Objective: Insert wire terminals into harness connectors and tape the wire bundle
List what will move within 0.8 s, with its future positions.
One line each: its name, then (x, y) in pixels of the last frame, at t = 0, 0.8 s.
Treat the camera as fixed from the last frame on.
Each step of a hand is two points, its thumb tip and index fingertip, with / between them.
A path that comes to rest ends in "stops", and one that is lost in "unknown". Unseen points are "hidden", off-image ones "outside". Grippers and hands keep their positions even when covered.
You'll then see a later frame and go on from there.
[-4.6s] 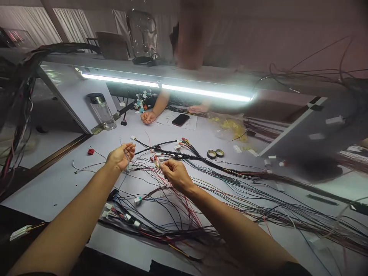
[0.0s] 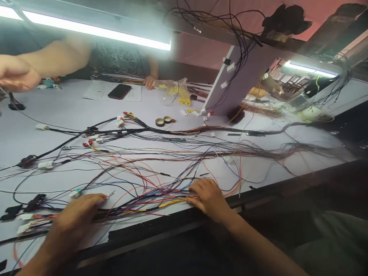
multicolored wire harness bundle: (147, 198) (149, 190)
right hand: (188, 201)/(190, 191) (191, 155)/(188, 158)

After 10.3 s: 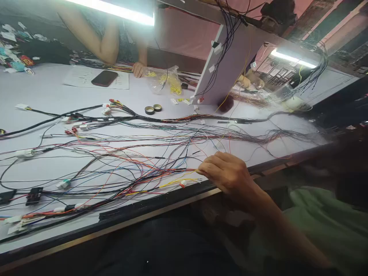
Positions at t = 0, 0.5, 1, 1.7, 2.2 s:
multicolored wire harness bundle: (135, 181) (129, 182) (93, 192) (105, 180) (110, 178)
right hand: (203, 171)/(199, 173) (155, 112)/(154, 110) (22, 163)/outside (29, 224)/outside (60, 220)/(29, 221)

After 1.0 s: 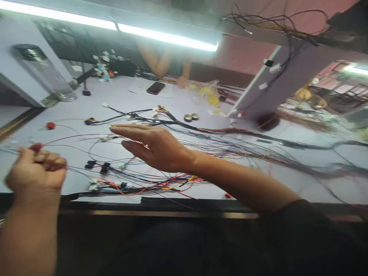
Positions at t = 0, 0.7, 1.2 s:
multicolored wire harness bundle: (144, 175) (153, 168) (155, 168)
left hand: (26, 144)/(43, 143) (58, 143)/(65, 140) (60, 145)/(63, 141)
right hand: (127, 142)/(108, 133) (109, 185)/(88, 179) (121, 189)/(106, 183)

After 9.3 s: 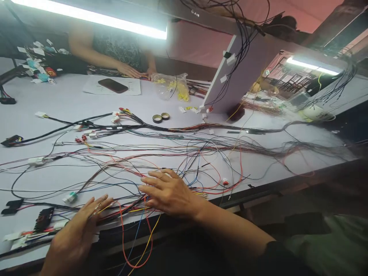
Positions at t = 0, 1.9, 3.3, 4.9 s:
multicolored wire harness bundle: (138, 195) (114, 209) (124, 203) (108, 204)

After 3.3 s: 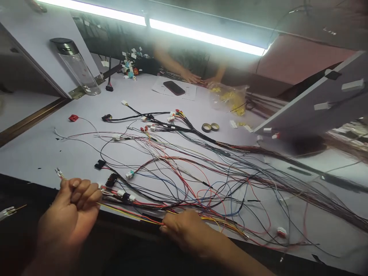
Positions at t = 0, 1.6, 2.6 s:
multicolored wire harness bundle: (170, 199) (158, 194) (167, 193)
left hand: (71, 180)/(73, 190) (83, 196)/(92, 206) (72, 161)/(81, 159)
right hand: (162, 231)/(169, 236) (119, 189)/(131, 181) (188, 191)/(185, 189)

